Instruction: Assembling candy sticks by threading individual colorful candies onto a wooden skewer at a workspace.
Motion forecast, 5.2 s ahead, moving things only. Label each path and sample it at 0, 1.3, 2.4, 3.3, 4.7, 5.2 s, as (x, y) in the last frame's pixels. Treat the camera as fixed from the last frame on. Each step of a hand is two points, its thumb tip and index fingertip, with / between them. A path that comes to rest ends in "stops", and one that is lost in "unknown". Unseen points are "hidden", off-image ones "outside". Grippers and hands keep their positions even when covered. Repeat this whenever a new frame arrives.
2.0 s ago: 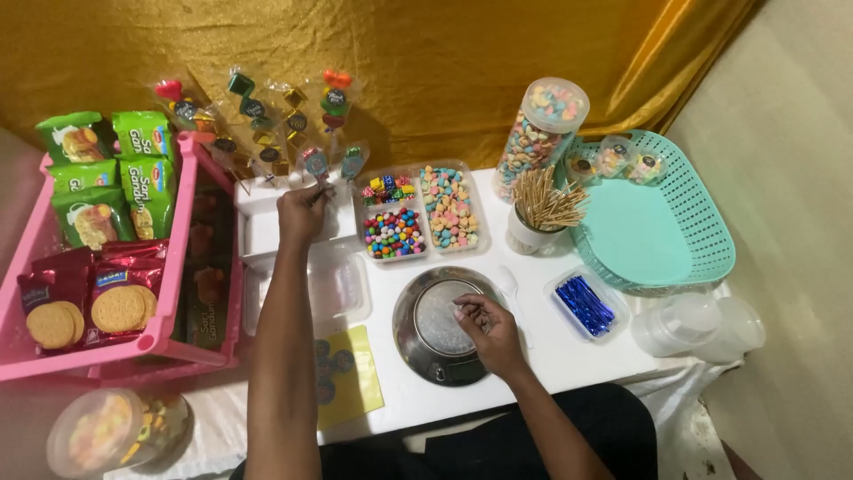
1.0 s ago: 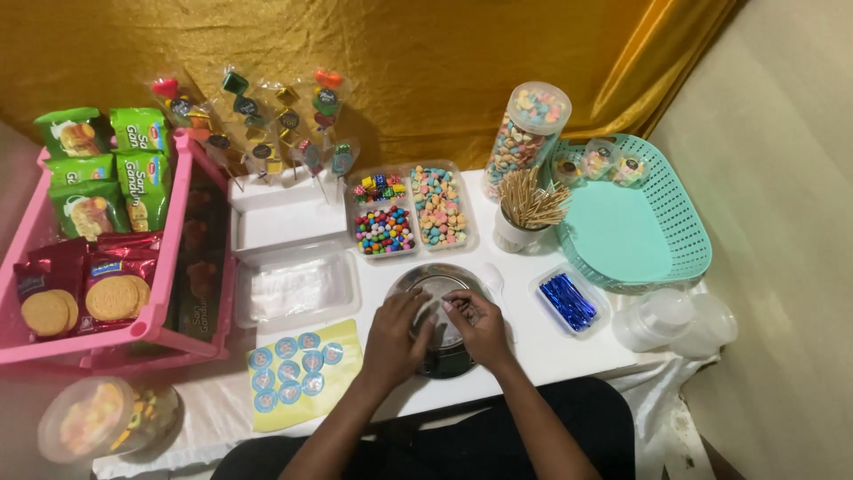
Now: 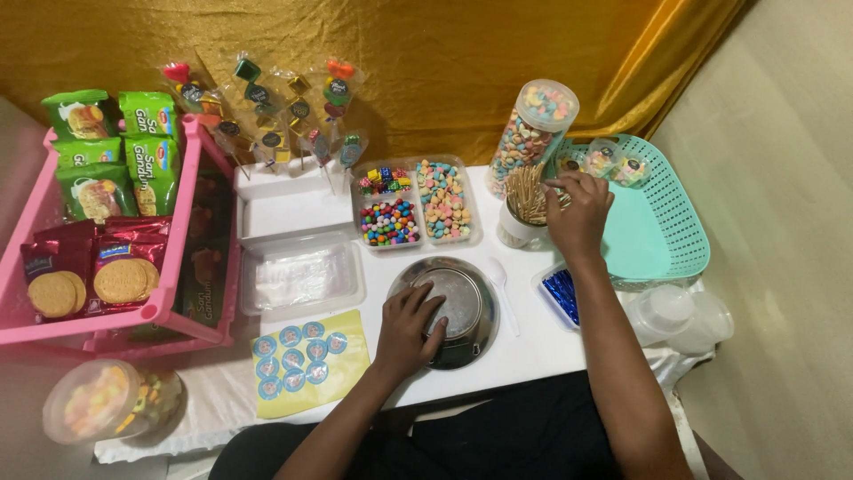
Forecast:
wooden skewer: (448, 309) (458, 325) (429, 297) (446, 308) stops
yellow cube candy: hidden hidden hidden (455, 231) (462, 257) (458, 264)
left hand: (446, 319)/(442, 298) (448, 314)/(446, 317) (445, 317)/(441, 321) stops
right hand: (544, 191)/(548, 187) (452, 296)/(451, 294) (394, 188)/(411, 182) (464, 231)/(459, 226) (469, 258)/(468, 250) (464, 260)/(463, 255)

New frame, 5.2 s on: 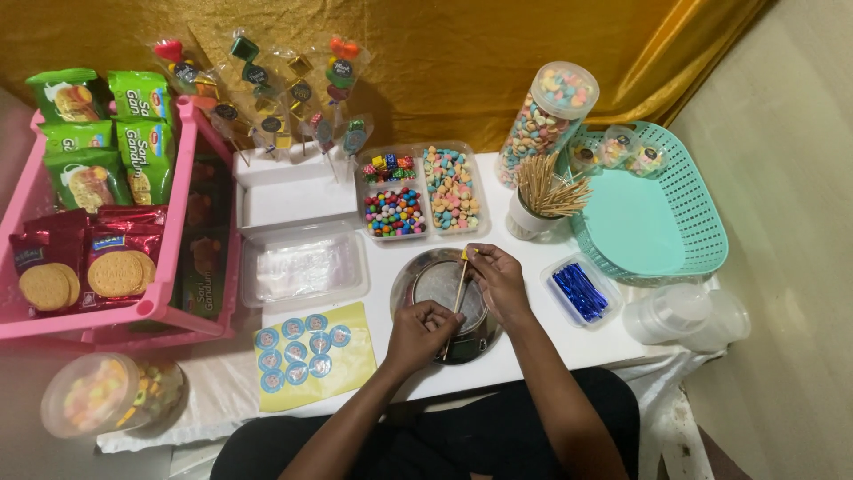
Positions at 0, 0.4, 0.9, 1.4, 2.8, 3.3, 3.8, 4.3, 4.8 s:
wooden skewer: (454, 307) (453, 305) (451, 302) (448, 303) (442, 312) (442, 319) (442, 322) stops
yellow cube candy: (465, 255) (460, 260) (453, 271) (449, 277) (440, 289) (444, 296) (442, 300) stops
left hand: (459, 317)/(452, 318) (457, 313)/(452, 315) (457, 308)/(453, 313) (454, 309)/(451, 313) (441, 299)/(449, 297) (449, 300)/(451, 297) (448, 300)/(452, 301) (446, 302)/(449, 304) (441, 302)/(446, 305)
right hand: (471, 251)/(470, 246) (462, 259)/(464, 249) (447, 274)/(452, 266) (448, 279)/(452, 261) (445, 294)/(446, 280) (446, 283)/(443, 273) (445, 289)/(444, 281) (444, 278)/(441, 276) (383, 180)/(381, 175)

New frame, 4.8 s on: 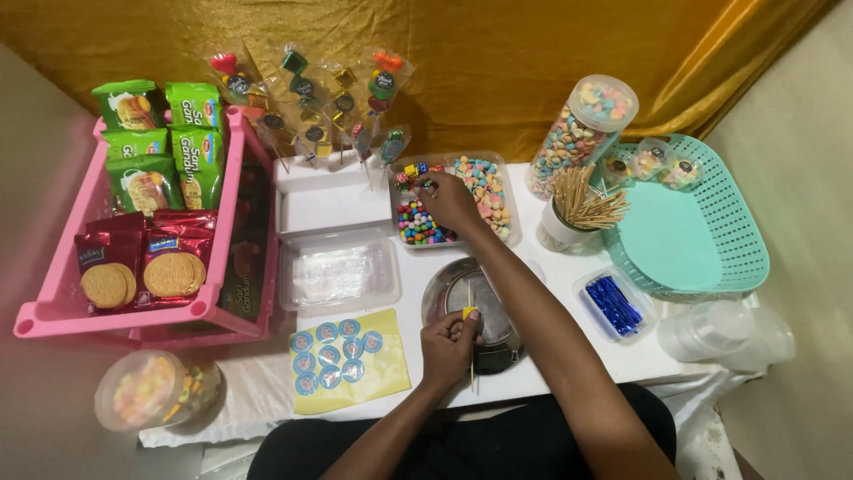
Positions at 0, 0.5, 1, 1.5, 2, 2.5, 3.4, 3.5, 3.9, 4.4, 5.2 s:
green dotted cube candy: hidden hidden (428, 173) (486, 270) (478, 280) (476, 287) (476, 296) (475, 294) (473, 297) stops
right hand: (418, 189)/(415, 184) (398, 185)/(412, 195) (425, 176)/(426, 166) (495, 275)/(487, 265) (486, 282)/(481, 277) (482, 290)/(479, 280) (480, 299)/(476, 277) (480, 297)/(476, 275) (477, 299)/(471, 285) (477, 300)/(469, 289) (462, 221)/(460, 210)

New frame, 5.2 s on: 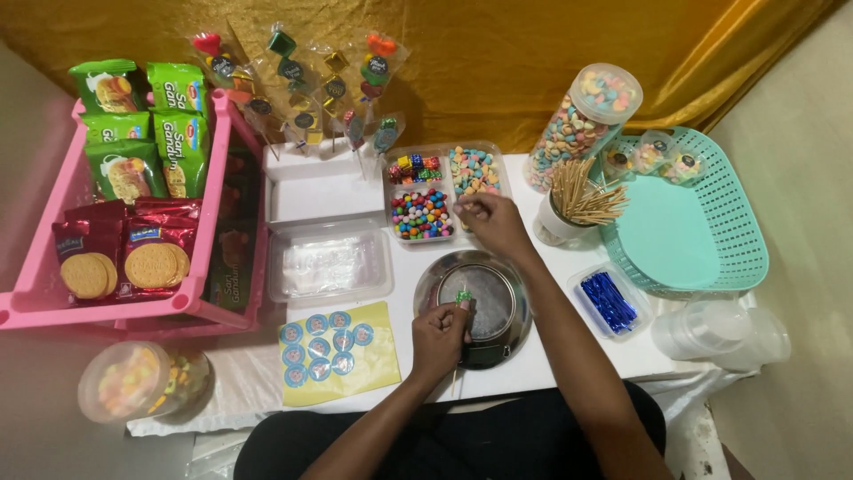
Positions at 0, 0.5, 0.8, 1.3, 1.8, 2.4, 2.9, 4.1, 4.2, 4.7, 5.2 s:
blue dotted cube candy: hidden (415, 161) (415, 161) (436, 179) (480, 288) (490, 282) (492, 279) (485, 287) (484, 287) stops
right hand: (456, 216)/(455, 204) (415, 170)/(425, 164) (420, 172)/(426, 166) (431, 189)/(441, 183) (476, 301)/(485, 278) (479, 292)/(482, 272) (489, 278)/(489, 267) (489, 281)/(480, 272) (489, 282)/(478, 273) (487, 285)/(480, 274) (477, 290)/(473, 274)

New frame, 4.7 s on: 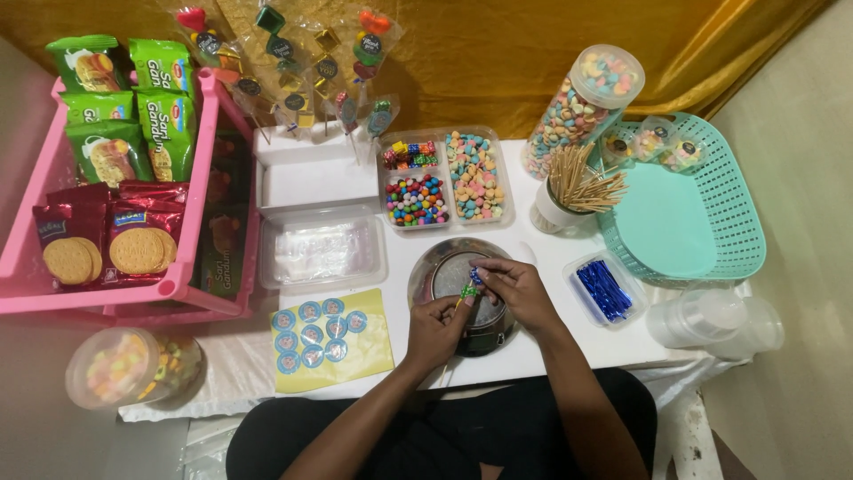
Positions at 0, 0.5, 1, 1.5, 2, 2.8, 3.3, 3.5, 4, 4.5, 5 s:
wooden skewer: (454, 327) (455, 325) (453, 324) (449, 320) (462, 316) (471, 311) (471, 314) (471, 314) (467, 331) (468, 331) (479, 324)
green dotted cube candy: (469, 291) (467, 291) (465, 290) (460, 288) (465, 284) (478, 275) (475, 280) (474, 281) (463, 295) (459, 296) (464, 290)
blue dotted cube candy: (476, 275) (473, 279) (469, 278) (467, 275) (468, 270) (481, 260) (477, 266) (476, 267) (460, 282) stops
left hand: (471, 299)/(474, 298) (469, 300)/(472, 300) (469, 300)/(471, 300) (465, 296)/(469, 297) (473, 305)/(472, 291) (471, 320)/(464, 318) (466, 326)/(468, 323) (467, 323)/(467, 315) (456, 289)/(449, 282) (468, 315)/(459, 273) (473, 310)/(460, 273)
right hand: (481, 273)/(474, 262) (471, 278)/(467, 261) (468, 276)/(467, 264) (462, 287)/(461, 261) (468, 293)/(465, 260) (480, 285)/(480, 247) (478, 289)/(475, 253) (476, 292)/(474, 254) (465, 305)/(459, 268) (466, 305)/(459, 272) (477, 299)/(480, 279)

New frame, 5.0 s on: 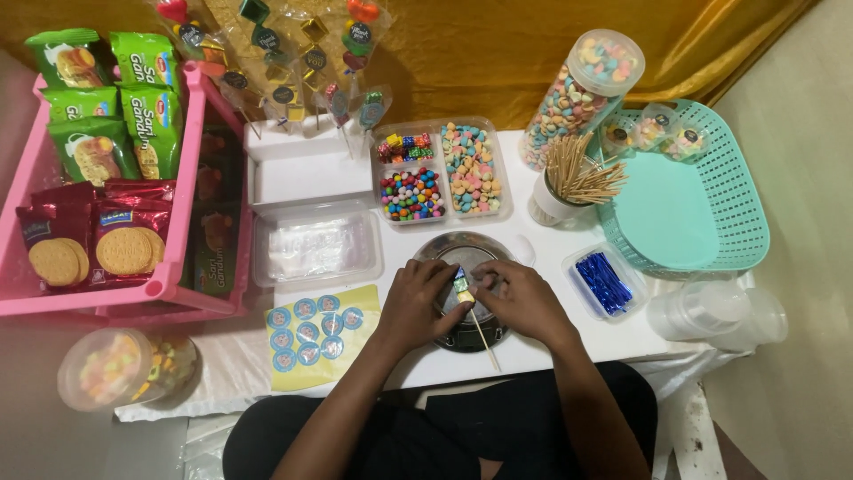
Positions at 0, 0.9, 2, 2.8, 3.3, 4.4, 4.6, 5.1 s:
small clear plastic bag: hidden hidden (323, 245) (378, 269) (437, 294) (445, 295) (437, 305) (462, 296)
left hand: (470, 306)/(457, 268) (473, 298)/(465, 272) (334, 256)/(308, 238) (394, 270)/(397, 287) (423, 273)/(448, 252) (439, 285)/(436, 294) (450, 292)/(441, 303) (451, 299)/(447, 289)
right hand: (474, 294)/(477, 274) (484, 311)/(490, 308) (481, 307)/(491, 308) (469, 289)/(468, 251) (476, 278)/(494, 285) (474, 284)/(474, 281) (475, 289)/(498, 260) (487, 292)/(485, 280)

